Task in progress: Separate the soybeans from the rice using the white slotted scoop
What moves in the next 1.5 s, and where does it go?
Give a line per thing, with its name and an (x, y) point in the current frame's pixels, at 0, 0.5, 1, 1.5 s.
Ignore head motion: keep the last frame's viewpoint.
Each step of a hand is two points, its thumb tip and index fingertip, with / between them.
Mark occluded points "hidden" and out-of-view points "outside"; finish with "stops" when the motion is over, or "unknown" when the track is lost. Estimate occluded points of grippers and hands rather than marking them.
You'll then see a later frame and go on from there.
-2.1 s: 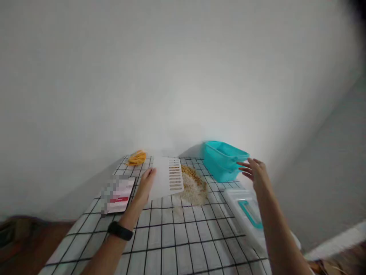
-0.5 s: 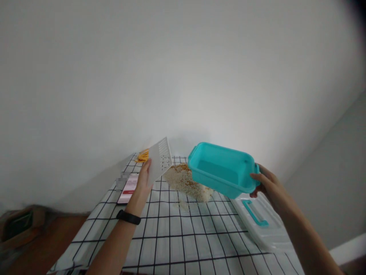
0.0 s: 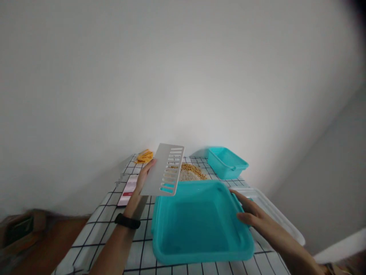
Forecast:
white slotted scoop: (164, 170) (174, 171) (201, 201) (261, 207)
shallow teal plastic tub: (208, 195) (193, 224) (199, 246) (194, 225)
left hand: (156, 160)/(161, 159) (164, 158)/(161, 162) (181, 178)/(183, 193) (163, 210)/(161, 196)

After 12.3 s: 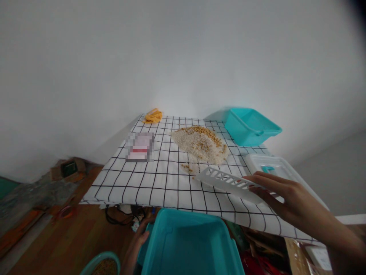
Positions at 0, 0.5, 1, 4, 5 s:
white slotted scoop: (232, 185) (227, 190) (226, 201) (231, 207) (225, 194)
shallow teal plastic tub: (192, 246) (191, 247) (190, 248) (189, 250) (188, 254)
soybean: (193, 178) (190, 182) (186, 193) (183, 197) (180, 220)
right hand: (252, 188)/(237, 181) (243, 195)/(226, 188) (246, 208)/(229, 205) (251, 210)/(233, 206) (245, 197)/(230, 191)

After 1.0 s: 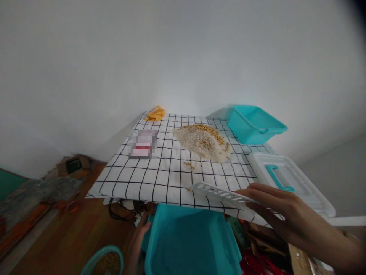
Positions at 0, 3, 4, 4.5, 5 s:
white slotted scoop: (229, 198) (234, 203) (228, 190) (227, 212) (227, 174)
soybean: (189, 189) (185, 193) (182, 215) (181, 228) hidden
left hand: (150, 218)/(153, 213) (150, 233)/(150, 222) (144, 218)/(151, 215) (148, 224)/(149, 224) (149, 218)/(152, 214)
right hand: (250, 204)/(232, 201) (254, 207)/(236, 202) (248, 193)/(233, 188) (252, 215)/(234, 212) (240, 174)/(237, 177)

